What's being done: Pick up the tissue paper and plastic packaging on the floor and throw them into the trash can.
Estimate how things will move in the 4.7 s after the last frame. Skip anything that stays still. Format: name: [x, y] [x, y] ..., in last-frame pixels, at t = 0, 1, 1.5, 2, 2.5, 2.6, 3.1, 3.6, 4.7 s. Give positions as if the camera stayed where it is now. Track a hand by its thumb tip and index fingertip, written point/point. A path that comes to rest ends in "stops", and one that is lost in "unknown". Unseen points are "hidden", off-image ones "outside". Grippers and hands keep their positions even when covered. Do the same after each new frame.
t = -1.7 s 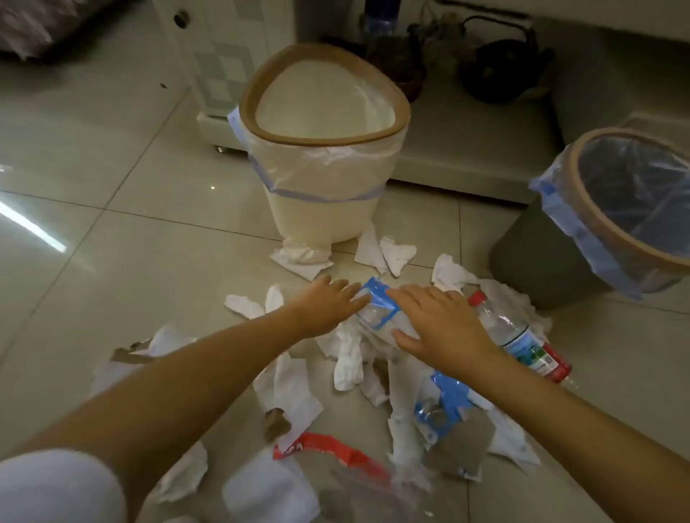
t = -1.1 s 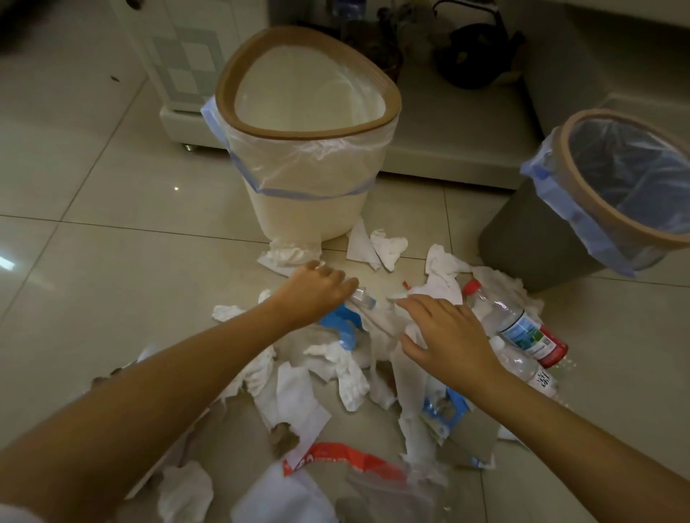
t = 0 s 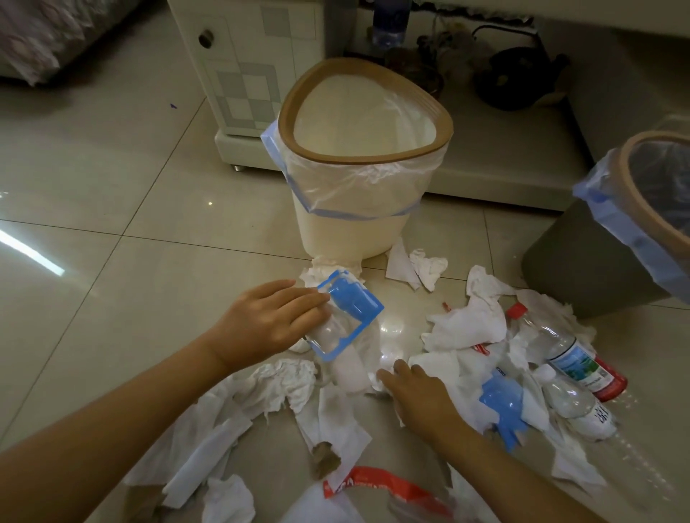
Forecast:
blue and clear plastic package: [343, 314] outside [340, 107] hidden hidden hidden hidden hidden hidden
long crumpled white tissue: [379, 380] [463, 112] [400, 50] [349, 135] hidden hidden hidden hidden hidden
small white tissue scraps: [417, 267] [417, 267] [417, 267] [417, 267] [417, 267] [417, 267] [417, 267] [417, 267] [450, 292]
white tissue with red strip: [472, 315] [472, 315] [472, 315] [472, 315] [472, 315] [472, 315] [472, 315] [472, 315] [488, 301]
left hand: [319, 309]/[322, 310] [318, 51]/[333, 49] [301, 145]/[319, 115] [334, 149]/[323, 102] [366, 231]/[366, 186] [385, 253]/[386, 210] [424, 332]/[422, 295] [444, 302]/[436, 270] [438, 304]/[438, 298]
right hand: [398, 395]/[380, 369] [457, 118]/[462, 86] [411, 62]/[412, 40] [373, 101]/[384, 69] [406, 218]/[406, 176] [432, 259]/[429, 215] [499, 345]/[504, 307] [472, 339]/[478, 314] [470, 332]/[464, 280]

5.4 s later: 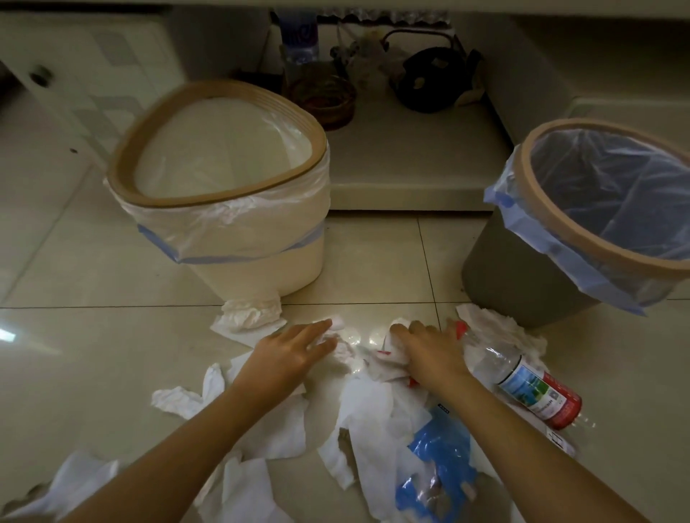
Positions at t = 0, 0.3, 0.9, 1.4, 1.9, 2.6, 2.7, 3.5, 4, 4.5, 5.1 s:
small white tissue scraps: [339, 340] [320, 331] [214, 175] hidden hidden hidden hidden hidden hidden hidden hidden
white tissue with red strip: [386, 354] [364, 358] [304, 232] [214, 126] hidden hidden hidden hidden hidden hidden hidden
crumpled white tissue wad: [248, 318] [248, 318] [248, 318] [248, 318] [248, 318] [248, 318] [248, 318] [255, 320] [263, 324] [235, 354] [223, 363]
flat white tissue sheet: [275, 423] [275, 423] [275, 423] [275, 423] [275, 423] [275, 423] [275, 423] [275, 423] [275, 423] [275, 423] [257, 416]
left hand: [304, 375]/[328, 346] [291, 370]/[315, 341] [186, 221]/[207, 189] [197, 153]/[200, 111] [115, 210]/[123, 199] [221, 335]/[220, 311] [232, 343]/[228, 313] [268, 348]/[261, 317] [250, 343]/[250, 315] [226, 365]/[224, 348] [223, 378]/[215, 343]
right hand: [401, 361]/[394, 329] [375, 367]/[383, 349] [331, 247]/[333, 199] [271, 144]/[234, 90] [164, 171]/[167, 107] [266, 352]/[268, 311] [266, 359]/[269, 318] [285, 377]/[280, 340] [300, 386]/[295, 349] [278, 421]/[261, 378] [292, 428]/[276, 410]

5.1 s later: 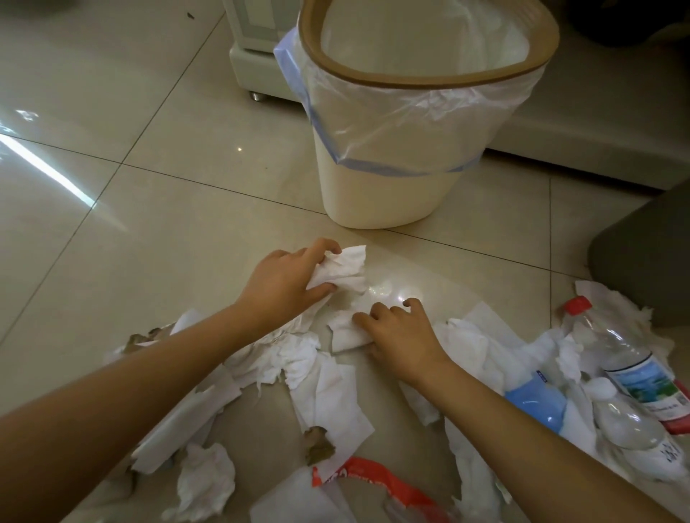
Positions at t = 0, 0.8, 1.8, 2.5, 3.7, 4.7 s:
crumpled white tissue wad: [341, 269] [436, 100] hidden hidden hidden hidden
flat white tissue sheet: [350, 329] [607, 118] hidden hidden hidden hidden
ragged white tissue: [548, 354] hidden hidden hidden [567, 345] [553, 283]
thin white tissue sheet: hidden hidden hidden hidden [574, 389] [552, 364]
plastic bottle with red cap and colorful label: [631, 364] [631, 364] [631, 364] [631, 364] [631, 364] [646, 377]
left hand: [339, 283]/[337, 246] [383, 97]/[416, 60] [429, 43]/[426, 5] [532, 338]/[548, 302] [551, 358]/[552, 348] [529, 306]/[545, 291]
right hand: [382, 349]/[369, 329] [511, 159]/[514, 129] [465, 60]/[470, 21] [613, 368]/[614, 328] [570, 413]/[585, 374] [574, 375]/[569, 355]

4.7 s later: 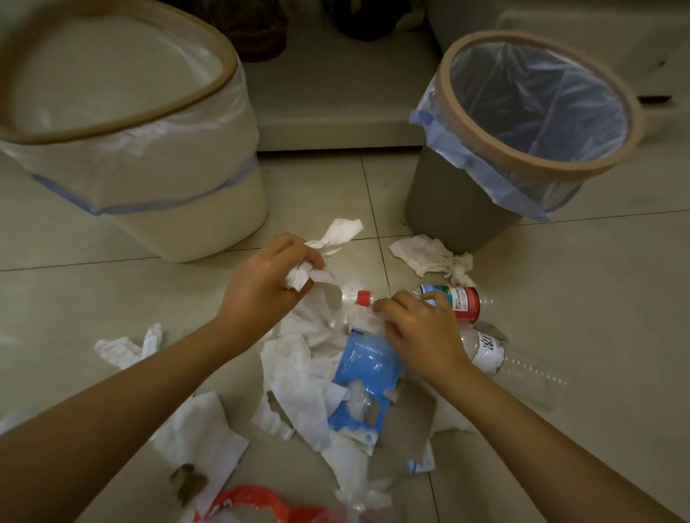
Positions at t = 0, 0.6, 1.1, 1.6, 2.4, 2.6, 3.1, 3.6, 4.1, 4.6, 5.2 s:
ragged white tissue: [320, 257] [189, 180] outside hidden hidden hidden hidden hidden hidden hidden hidden
thin white tissue sheet: [372, 318] [267, 255] [108, 101] [8, 21] hidden hidden hidden hidden hidden hidden hidden
large tissue with brown cardboard: [1, 492] [1, 492] [1, 492] [1, 492] [1, 492] [1, 492] [1, 492] [30, 501] outside [17, 468] outside
twisted white tissue bunch: [132, 349] [132, 349] [132, 349] [132, 349] [132, 349] [132, 349] [132, 349] [132, 349] [140, 371] [137, 382] [131, 307]
plastic bottle with red cap and colorful label: [429, 302] [416, 300] [407, 298] stops
left hand: [316, 281]/[320, 264] [184, 215]/[183, 189] outside [48, 67]/[41, 40] [43, 171]/[30, 114] outside outside [25, 491]/[7, 428] outside outside outside
right hand: [391, 320]/[379, 306] [289, 230]/[286, 206] [133, 59]/[92, 19] outside [65, 146]/[41, 83] [8, 216]/outside [36, 405]/[18, 370] [69, 465]/[41, 416] [122, 422]/[105, 393] [116, 379]/[109, 385] [40, 310]/[43, 293]

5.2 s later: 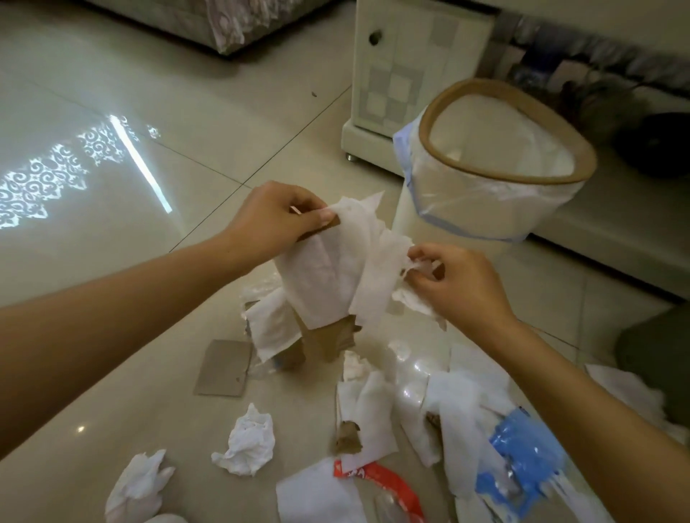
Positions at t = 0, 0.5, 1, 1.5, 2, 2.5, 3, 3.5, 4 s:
large tissue with brown cardboard: [340, 270] [465, 156] [522, 103] [500, 133] [470, 156] stops
twisted white tissue bunch: [415, 289] [519, 188] [562, 100] [530, 101] hidden hidden hidden hidden hidden
square tissue with cardboard scrap: [274, 329] [274, 329] [274, 329] [274, 329] [274, 329] [274, 329] [274, 329] [283, 321] [290, 304]
left hand: [335, 208]/[335, 212] [475, 56]/[479, 32] [530, 35]/[524, 20] [487, 91]/[461, 63] [492, 106]/[481, 62] [333, 251]/[350, 202] [277, 308]/[289, 268] [284, 335]/[289, 285] [288, 288]/[285, 292]
right hand: [404, 265]/[401, 254] [538, 145]/[530, 135] [589, 55]/[581, 54] [542, 89]/[544, 76] [529, 110]/[543, 80] [391, 242]/[396, 198] [306, 314]/[312, 275] [295, 331]/[302, 297] [327, 339]/[333, 309]

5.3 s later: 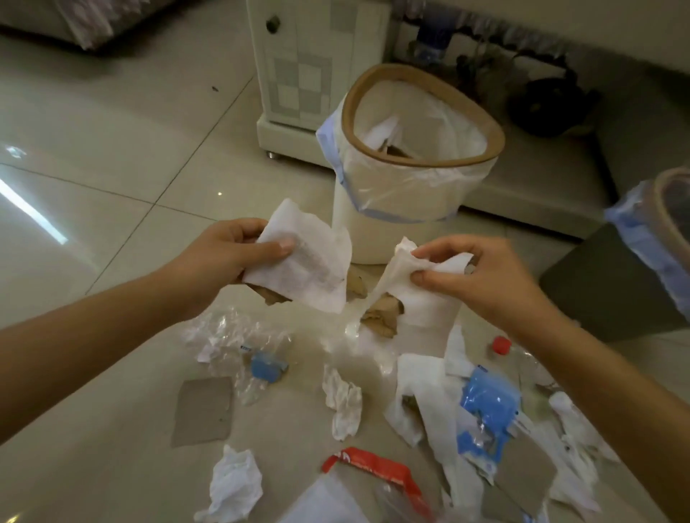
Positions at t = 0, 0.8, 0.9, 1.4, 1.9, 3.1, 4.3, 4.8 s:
square tissue with cardboard scrap: [305, 259] [408, 84] [414, 102] [402, 139] [402, 139] hidden hidden hidden
torn tissue with brown patch: [415, 297] [463, 115] [449, 126] [436, 144] [436, 144] hidden hidden hidden
gray cardboard square: [203, 410] [203, 410] [203, 410] [203, 410] [203, 410] [216, 408] [285, 369] [332, 283]
clear plastic wrapper with blue tab: [243, 350] [243, 350] [243, 350] [243, 350] [243, 350] [247, 355] [301, 340] [349, 254]
small crumpled white tissue: [343, 402] [343, 402] [343, 402] [343, 402] [343, 402] [343, 402] [339, 409] [395, 283]
left hand: [292, 244]/[299, 241] [393, 91]/[376, 56] [398, 97]/[390, 80] [427, 117]/[420, 84] [377, 246]/[381, 190] [210, 402]/[268, 346] [285, 351]/[292, 329] [314, 267]/[322, 254]
right hand: [413, 273]/[412, 254] [476, 76]/[488, 62] [456, 97]/[467, 85] [471, 92]/[474, 77] [419, 232]/[419, 187] [302, 388]/[285, 356] [351, 419]/[336, 401] [409, 302]/[393, 284]

